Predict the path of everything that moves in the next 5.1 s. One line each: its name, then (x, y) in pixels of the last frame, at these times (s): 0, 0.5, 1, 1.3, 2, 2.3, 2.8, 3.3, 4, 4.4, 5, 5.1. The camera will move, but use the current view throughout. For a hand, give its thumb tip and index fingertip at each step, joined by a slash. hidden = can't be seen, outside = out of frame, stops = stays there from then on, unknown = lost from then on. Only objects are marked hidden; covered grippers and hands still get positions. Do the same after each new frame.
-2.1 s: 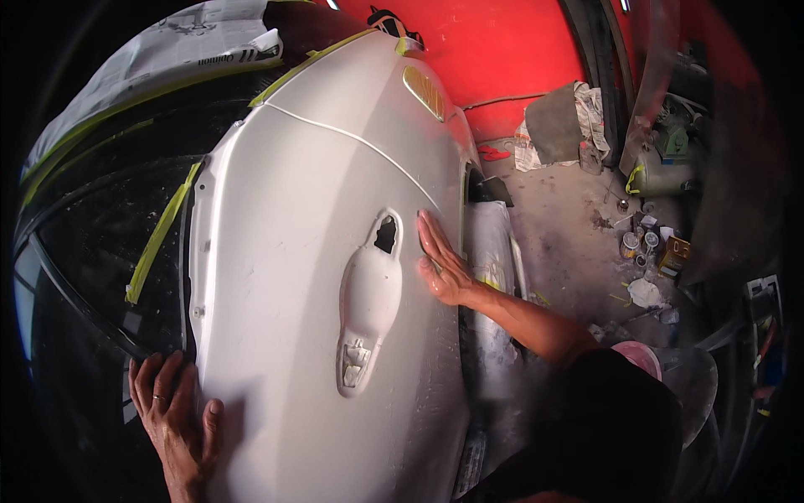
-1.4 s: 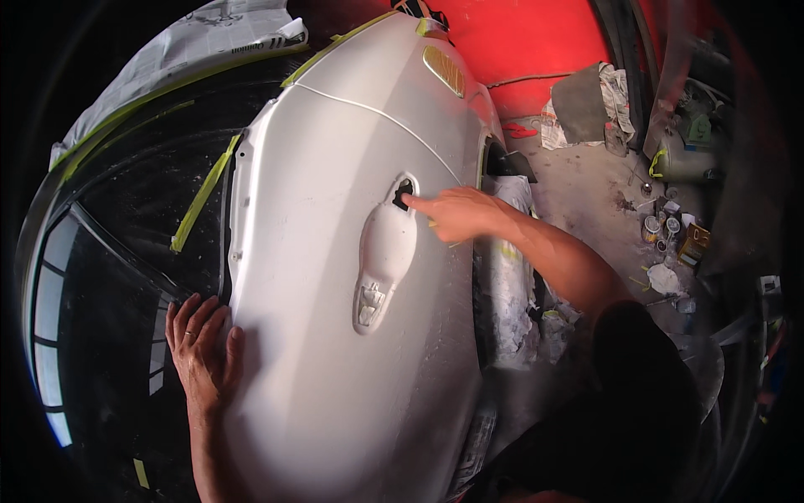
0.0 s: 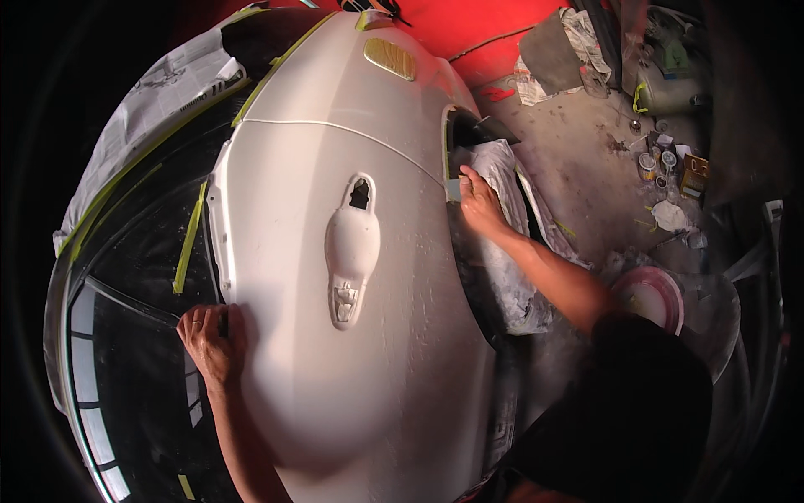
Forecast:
folded gray sandpaper: (455, 190) (428, 294) (417, 282) (399, 183) (429, 196) (434, 177) (432, 188) (428, 197) (445, 201) (434, 208) hidden hidden
white car door: (334, 367) (334, 367) (334, 367) (334, 367) (334, 367) (330, 378) (342, 392) (343, 397) (340, 383) (341, 373) (329, 363) (329, 363)
left hand: (228, 313)/(221, 315) (228, 310)/(222, 309) (231, 304)/(224, 304) (234, 299)/(226, 298) (238, 297)/(230, 296) (245, 289)/(234, 286) (249, 283)/(237, 280) (253, 286)/(239, 287) (262, 277)/(238, 303) (259, 276)/(234, 300) (257, 300)/(228, 298) (237, 316)/(215, 310)
right hand: (457, 182)/(460, 166) (418, 309)/(410, 266) (406, 274)/(412, 236) (390, 192)/(395, 161) (405, 193)/(383, 185) (403, 179)/(416, 179) (406, 180)/(405, 179) (403, 189)/(399, 184) (414, 193)/(418, 192) (411, 197)/(377, 181) (643, 314)/(638, 298) (641, 328)/(642, 315)

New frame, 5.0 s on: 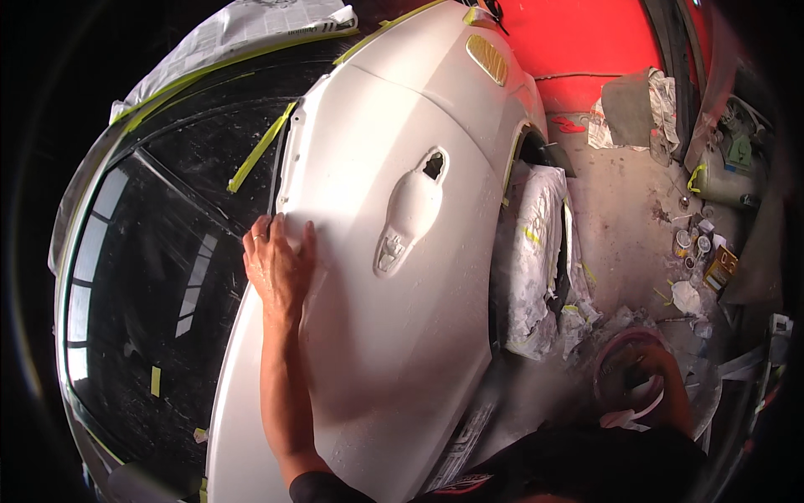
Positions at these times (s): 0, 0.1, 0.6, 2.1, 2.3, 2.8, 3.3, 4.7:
folded gray sandpaper: hidden hidden hidden (458, 282) (480, 219) (471, 244) (482, 204) (444, 215)
left hand: (305, 227)/(276, 217) (280, 235)/(260, 224) (249, 224)/(237, 217) (279, 265)/(269, 228) (282, 259)/(271, 223) (286, 264)/(274, 227) (287, 261)/(275, 223) (306, 266)/(283, 228)
right hand: (632, 373)/(632, 358) (625, 387)/(630, 376) (606, 408)/(611, 404) (454, 277)/(474, 252) (473, 220)/(492, 203) (464, 239)/(485, 218) (470, 212)/(489, 190) (435, 228)/(449, 194)

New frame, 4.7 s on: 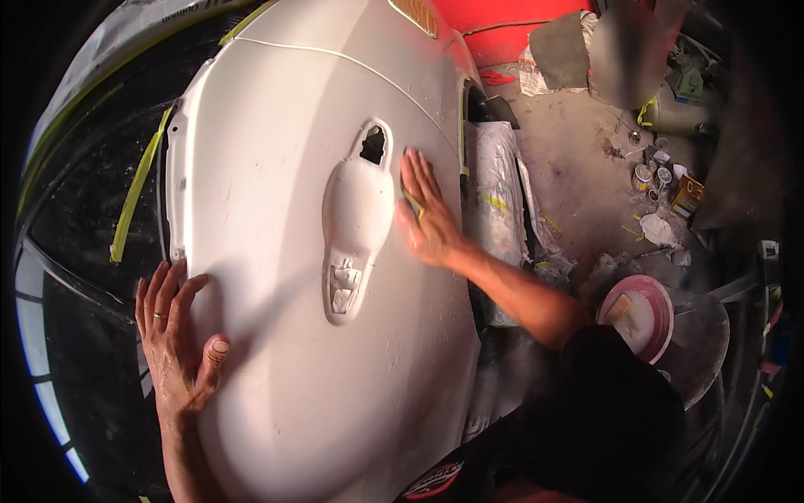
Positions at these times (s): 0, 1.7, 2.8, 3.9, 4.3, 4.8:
folded gray sandpaper: (412, 197) (438, 133) (438, 126) (348, 187) (382, 72) (350, 140)
right hand: (404, 218)/(412, 167) (426, 154)/(438, 120) (419, 134)/(406, 90) (341, 183)/(335, 126) (354, 81)/(370, 52) (331, 127)/(343, 84)

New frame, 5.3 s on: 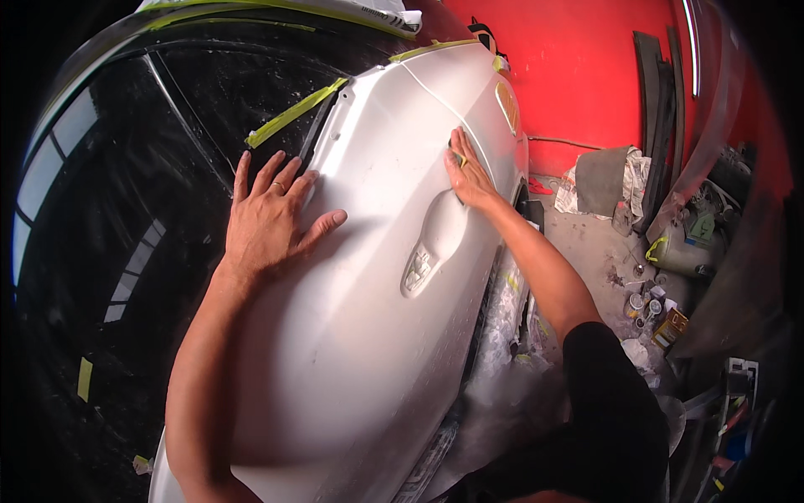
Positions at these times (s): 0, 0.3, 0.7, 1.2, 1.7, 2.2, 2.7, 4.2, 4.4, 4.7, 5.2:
folded gray sandpaper: (459, 157) (417, 209) (441, 179) (459, 179) (478, 231) (483, 218) (446, 150) (476, 176) (488, 217) (488, 218) (465, 274)
left hand: (341, 219)/(304, 176) (332, 219)/(299, 181) (323, 219)/(295, 181) (332, 219)/(301, 180) (331, 230)/(296, 188) (328, 228)/(287, 193) (328, 231)/(282, 196) (339, 240)/(290, 200) (339, 234)/(292, 196) (342, 231)/(293, 194) (342, 223)/(298, 182)
right hand: (437, 162)/(447, 137) (423, 196)/(431, 162) (428, 187)/(438, 159) (457, 186)/(466, 162) (468, 227)/(473, 193) (474, 212)/(484, 185) (447, 166)/(449, 136) (470, 183)/(469, 154) (479, 211)/(483, 182) (477, 205)/(479, 174) (461, 261)/(476, 236)

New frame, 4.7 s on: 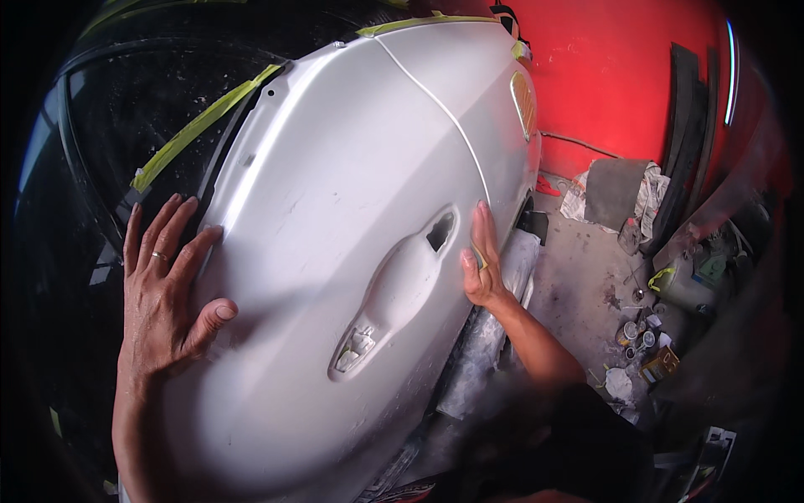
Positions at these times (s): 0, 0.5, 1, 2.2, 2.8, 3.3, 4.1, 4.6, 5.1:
folded gray sandpaper: (479, 253) (438, 318) (436, 303) (376, 389) (486, 268) (447, 305) (366, 401) (363, 427) (411, 368)
left hand: (244, 308)/(205, 230) (252, 288)/(213, 212) (251, 280)/(215, 210) (271, 279)/(239, 187) (290, 270)/(265, 176) (291, 268)/(268, 178) (283, 275)/(260, 186) (276, 285)/(251, 192) (280, 272)/(259, 182)
right hand: (466, 234)/(476, 190) (435, 304)/(460, 269) (436, 291)/(460, 250) (363, 414)/(369, 368) (462, 264)/(486, 237) (434, 298)/(464, 263) (356, 399)/(383, 342) (361, 417)/(384, 371) (396, 379)/(417, 329)

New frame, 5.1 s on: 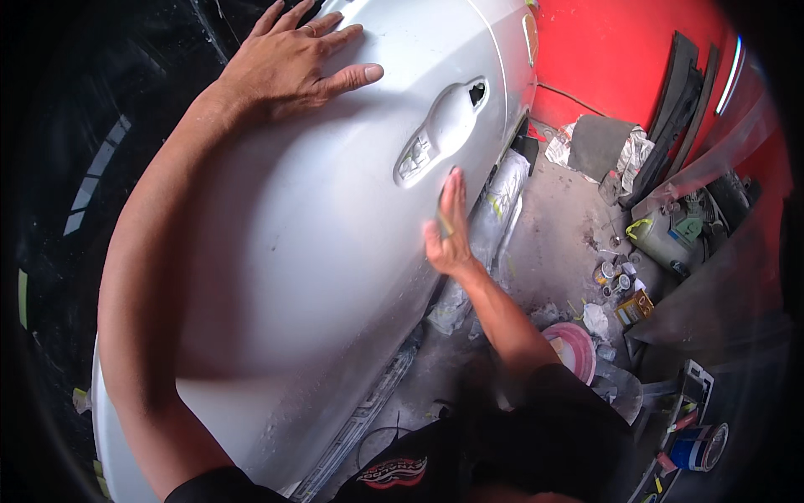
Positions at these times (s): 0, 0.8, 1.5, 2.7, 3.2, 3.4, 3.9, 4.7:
folded gray sandpaper: (443, 220) (411, 226) (400, 240) (494, 137) (437, 206) (505, 99) (450, 175) (477, 153)
left hand: (365, 86)/(346, 29) (369, 86)/(348, 31) (354, 80)/(338, 33) (372, 82)/(357, 32) (380, 89)/(353, 38) (392, 84)/(366, 32) unknown
right hand: (430, 230)/(450, 185) (433, 189)/(457, 145) (401, 229)/(429, 191) (477, 137)/(494, 122) (438, 186)/(462, 154) (496, 97)/(509, 89) (452, 155)/(473, 130) (478, 138)/(490, 111)

